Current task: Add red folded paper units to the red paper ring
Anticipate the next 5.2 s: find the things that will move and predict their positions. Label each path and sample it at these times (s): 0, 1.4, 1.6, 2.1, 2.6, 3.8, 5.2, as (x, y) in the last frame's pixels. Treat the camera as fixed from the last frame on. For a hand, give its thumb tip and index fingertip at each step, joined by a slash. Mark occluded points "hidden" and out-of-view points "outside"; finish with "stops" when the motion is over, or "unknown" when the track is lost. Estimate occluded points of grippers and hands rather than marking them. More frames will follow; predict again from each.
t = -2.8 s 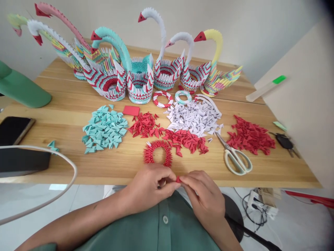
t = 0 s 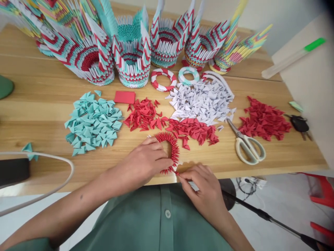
right hand: (182, 175)/(182, 181) (180, 175)/(179, 178) (181, 176)/(180, 179) (179, 174)/(178, 179) (181, 172)/(180, 177) (182, 172)/(183, 174) (181, 172)/(182, 172)

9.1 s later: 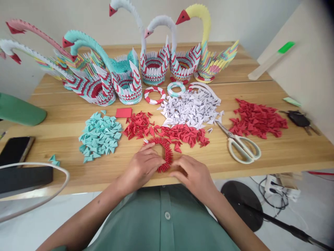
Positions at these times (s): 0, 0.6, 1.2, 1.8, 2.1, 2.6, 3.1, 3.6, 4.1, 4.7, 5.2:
red folded paper unit: (177, 149) (177, 149) (184, 155) (191, 160) (187, 173) (180, 176) (174, 188) (174, 174) (174, 174) (174, 171) (174, 171)
right hand: (172, 169)/(175, 168) (180, 153)/(178, 149) (188, 158)/(182, 154) (191, 160)/(185, 157) (190, 172)/(185, 170) (186, 172)/(182, 176) (178, 187)/(177, 193) (177, 175)/(176, 177) (177, 173)/(176, 178) (176, 170)/(176, 173) (176, 170)/(176, 173)

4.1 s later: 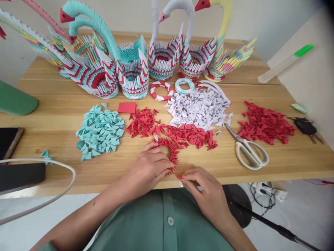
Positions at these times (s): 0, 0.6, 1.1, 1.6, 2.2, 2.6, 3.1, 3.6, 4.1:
red paper ring: (164, 155) (163, 154) (164, 155) (163, 156) (170, 161) (174, 160) stops
red folded paper unit: (180, 177) (180, 173) (180, 174) (178, 173) (188, 179) stops
left hand: (174, 167)/(174, 170) (171, 166)/(174, 168) (171, 165)/(175, 166) (168, 163)/(174, 165) (164, 161)/(171, 163) (168, 167)/(173, 169) (173, 171)/(173, 174) stops
right hand: (184, 178)/(183, 182) (184, 173)/(183, 177) (183, 174)/(183, 177) (182, 174)/(182, 177) (190, 179)/(188, 181) (191, 181)/(189, 182) stops

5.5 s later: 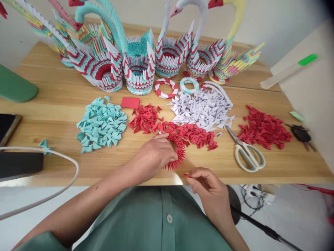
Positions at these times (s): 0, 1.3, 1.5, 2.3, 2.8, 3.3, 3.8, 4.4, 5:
red paper ring: (171, 151) (160, 148) (160, 147) (158, 146) (158, 147) (159, 147) (160, 145) (160, 143) (169, 147)
red folded paper unit: (187, 176) (186, 171) (186, 170) (184, 169) (185, 167) (186, 169) (184, 167) (182, 165) (177, 170)
right hand: (188, 176)/(191, 178) (187, 172)/(190, 174) (186, 172)/(189, 173) (184, 171)/(187, 175) (185, 170)/(188, 173) (186, 170)/(189, 173) (185, 169)/(187, 173) (183, 168)/(185, 171) (177, 170)/(179, 171)

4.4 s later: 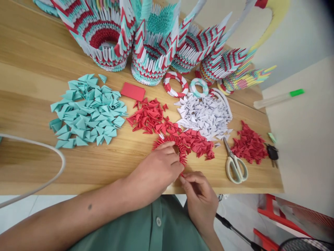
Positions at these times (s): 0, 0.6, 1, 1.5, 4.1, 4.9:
red paper ring: (171, 153) (171, 156) (173, 158) (172, 158) (172, 162) (172, 162)
red folded paper unit: (182, 175) (176, 179) (174, 177) (174, 175) hidden hidden
left hand: (185, 167)/(177, 176) (177, 165)/(173, 173) (177, 167)/(178, 172) (178, 169)/(178, 173) outside unknown
right hand: (182, 178)/(184, 182) (177, 179)/(178, 180) stops

